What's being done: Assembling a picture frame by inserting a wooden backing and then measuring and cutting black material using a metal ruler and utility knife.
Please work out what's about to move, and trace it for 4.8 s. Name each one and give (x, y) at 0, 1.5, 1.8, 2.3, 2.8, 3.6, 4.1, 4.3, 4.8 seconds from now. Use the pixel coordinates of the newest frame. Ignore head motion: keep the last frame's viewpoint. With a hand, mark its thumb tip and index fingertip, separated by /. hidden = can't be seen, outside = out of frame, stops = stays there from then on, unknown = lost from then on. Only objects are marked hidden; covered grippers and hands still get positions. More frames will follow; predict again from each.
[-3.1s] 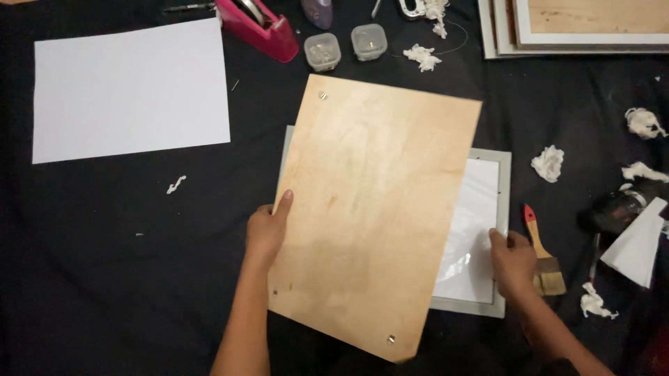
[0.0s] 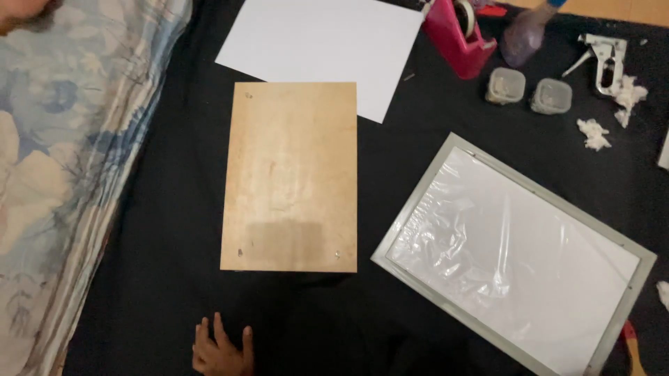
wooden backing board: (292, 175) (292, 175) (292, 175) (296, 182) (336, 184) (460, 150) (239, 234) (228, 232) (250, 231)
red utility knife: hidden (395, 269) (385, 302) (368, 282) (423, 274) (541, 305) (346, 289) (319, 261) (384, 182)
large black cloth: (376, 193) (376, 193) (376, 193) (383, 197) (434, 151) (411, 243) (408, 184) (408, 184) (421, 161)
left hand: (247, 325)/(216, 316) (241, 291)/(221, 276) (268, 272)/(264, 267) (157, 291)/(103, 304) (182, 273)/(170, 267) (435, 314)/(420, 273) (321, 332)/(318, 319) (291, 299)/(259, 264) (309, 321)/(289, 267)
right hand: (612, 336)/(636, 332) (395, 273)/(394, 252) (364, 277)/(366, 258) (345, 256)/(357, 249) (402, 243)/(404, 238) (518, 267)/(532, 265) (325, 270)/(326, 262) (314, 260)/(317, 251) (379, 184)/(401, 172)

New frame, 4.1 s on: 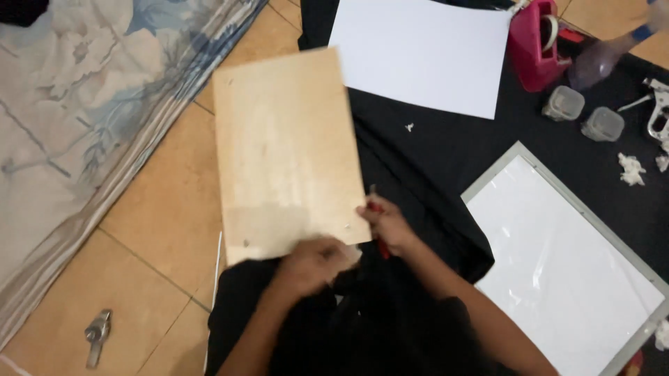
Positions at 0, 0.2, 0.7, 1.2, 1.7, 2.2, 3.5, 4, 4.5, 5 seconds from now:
wooden backing board: (290, 157) (276, 155) (298, 158) (285, 134) (283, 135) stops
red utility knife: (378, 225) (358, 200) (430, 153) (419, 167) (407, 101) (461, 109) (451, 218) (401, 219) (356, 214) (423, 213)
long metal ruler: hidden hidden hidden (436, 79) (388, 57) (440, 76) (426, 120) (385, 121) (337, 147) (334, 149)
large black cloth: (450, 167) (450, 167) (476, 133) (436, 99) (436, 99) (436, 99) (456, 115) (463, 131) (463, 131) (471, 144)
left hand: (346, 255)/(342, 247) (324, 222)/(303, 185) (331, 250)/(325, 200) (332, 215)/(316, 181) (349, 211)/(320, 185) (352, 194)/(327, 174) (383, 50)/(369, 66) (334, 201)/(324, 152) (337, 181)/(330, 144) (342, 181)/(335, 138)
right hand: (356, 211)/(358, 206) (346, 203)/(350, 198) (421, 156)/(443, 151) (414, 170)/(424, 171) (405, 112)/(417, 105) (447, 117)/(455, 124) (443, 218)/(447, 191) (393, 215)/(397, 185) (351, 221)/(356, 197) (417, 215)/(430, 201)

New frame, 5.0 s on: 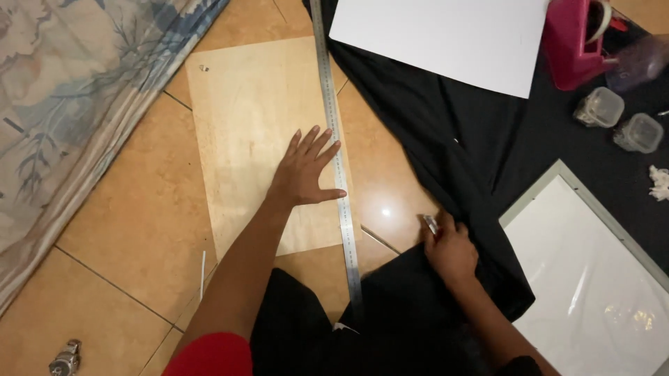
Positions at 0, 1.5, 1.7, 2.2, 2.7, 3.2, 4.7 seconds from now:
red utility knife: (433, 227) (395, 231) (379, 146) (373, 203) (366, 258) (372, 260) (376, 262)
long metal ruler: (338, 157) (346, 143) (345, 136) (339, 129) (342, 131) (346, 139) (364, 135)
large black cloth: (497, 157) (495, 140) (495, 140) (510, 132) (509, 138) stops
left hand: (346, 195)/(339, 143) (355, 167)/(343, 122) (357, 169)/(344, 121) (353, 172)/(341, 124) (353, 174)/(339, 121) (356, 175)/(339, 123) (372, 160)/(365, 113)
right hand: (426, 229)/(441, 212) (386, 230)/(386, 211) (371, 151)/(363, 127) (412, 62)/(425, 69) (356, 263)/(366, 225) (363, 265)/(368, 231) (370, 268)/(382, 228)

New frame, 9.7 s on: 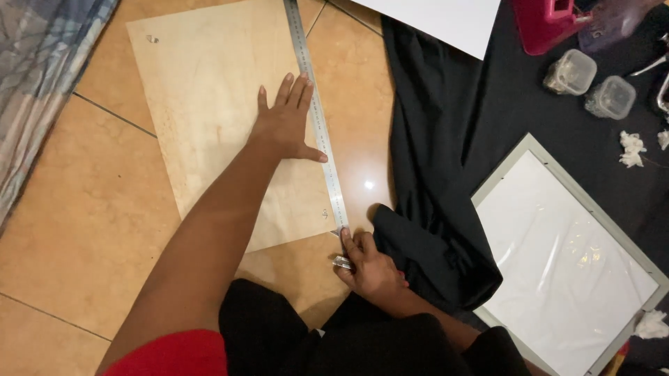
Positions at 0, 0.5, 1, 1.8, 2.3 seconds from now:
red utility knife: (344, 264) (365, 246) (338, 94) (333, 115) (332, 111)
left hand: (328, 161)/(311, 87) (325, 165)/(305, 74) (325, 164)/(305, 74) (319, 150)/(304, 64) (311, 110)/(297, 30)
right hand: (340, 268)/(342, 231) (351, 237)/(340, 216) (336, 104)/(339, 93) (331, 113)/(333, 105) (331, 113)/(331, 108)

